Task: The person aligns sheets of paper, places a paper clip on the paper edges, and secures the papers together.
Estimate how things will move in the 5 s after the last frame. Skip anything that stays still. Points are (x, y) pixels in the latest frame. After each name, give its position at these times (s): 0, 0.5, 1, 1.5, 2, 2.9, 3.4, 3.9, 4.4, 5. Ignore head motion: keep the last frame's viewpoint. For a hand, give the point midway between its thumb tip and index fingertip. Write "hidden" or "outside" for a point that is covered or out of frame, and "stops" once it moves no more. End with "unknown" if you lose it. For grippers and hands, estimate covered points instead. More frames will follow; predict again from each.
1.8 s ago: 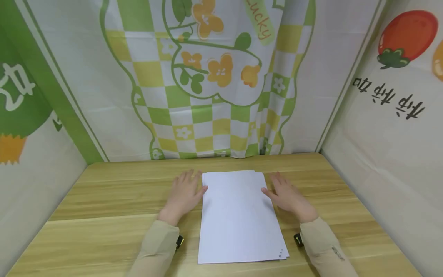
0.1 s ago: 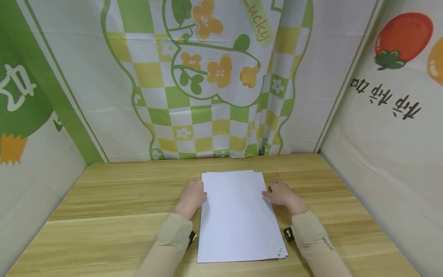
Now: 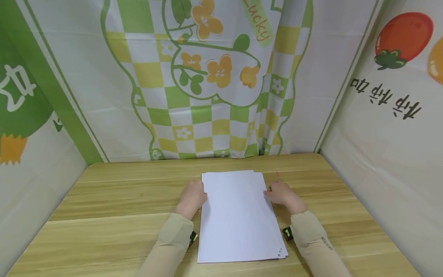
left hand: (198, 193) (200, 193) (201, 192) (202, 193) (203, 194) (202, 193) (205, 195) (206, 196) (208, 196) (210, 195)

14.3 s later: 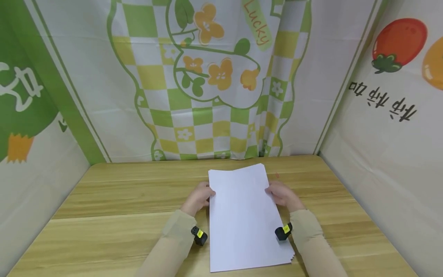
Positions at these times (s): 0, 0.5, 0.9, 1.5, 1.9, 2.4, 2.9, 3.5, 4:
stack of white paper sheets: (244, 215) (242, 213) (242, 212) (242, 212) (241, 209) (238, 206) (235, 202) (235, 200) (234, 199)
left hand: (209, 189) (209, 188) (207, 186) (208, 191) (206, 188) (201, 183) (200, 181) stops
right hand: (256, 189) (256, 188) (256, 188) (255, 186) (258, 182) (254, 182) (252, 181) (253, 179) (253, 177)

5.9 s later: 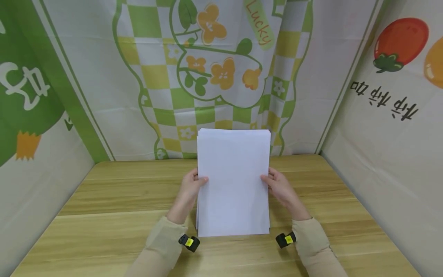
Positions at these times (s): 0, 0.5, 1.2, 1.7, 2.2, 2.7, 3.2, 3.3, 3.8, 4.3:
stack of white paper sheets: (233, 182) (232, 180) (231, 173) (232, 168) stops
left hand: (201, 173) (200, 170) (199, 165) (200, 162) (200, 160) (201, 161) (201, 162) (201, 162) (200, 165) (202, 171)
right hand: (256, 170) (255, 167) (252, 164) (254, 161) (254, 159) (254, 159) (253, 160) (253, 160) (252, 164) (252, 167)

